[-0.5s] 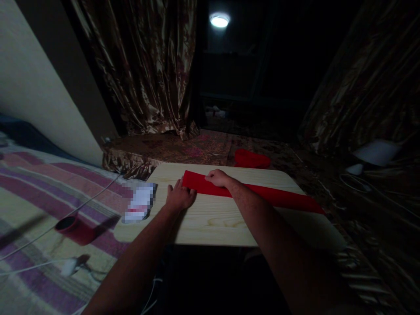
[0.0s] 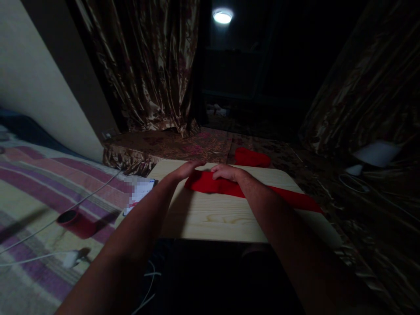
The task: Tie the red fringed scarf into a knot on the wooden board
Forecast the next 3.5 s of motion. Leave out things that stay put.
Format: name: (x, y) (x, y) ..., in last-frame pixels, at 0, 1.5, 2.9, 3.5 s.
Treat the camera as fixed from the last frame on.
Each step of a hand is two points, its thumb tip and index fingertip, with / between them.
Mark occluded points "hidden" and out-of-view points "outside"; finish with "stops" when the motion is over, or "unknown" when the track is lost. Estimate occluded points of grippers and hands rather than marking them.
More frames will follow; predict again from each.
long red scarf: (241, 190) (243, 192) (250, 194) (250, 194)
left hand: (199, 165)/(203, 168) (191, 170)/(192, 172) unknown
right hand: (214, 179)/(214, 178) (232, 182)/(237, 184) (206, 193)/(205, 193) (203, 183)/(199, 181)

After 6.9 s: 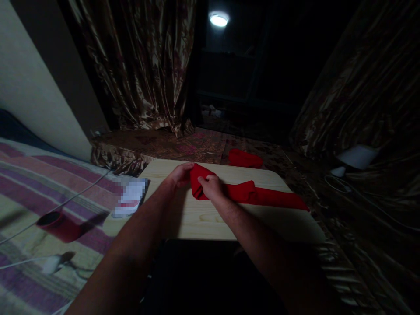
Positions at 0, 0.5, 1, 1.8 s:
right hand: (198, 177)/(204, 186) (194, 179)/(198, 185) (182, 190)/(184, 192) (225, 191)/(226, 188)

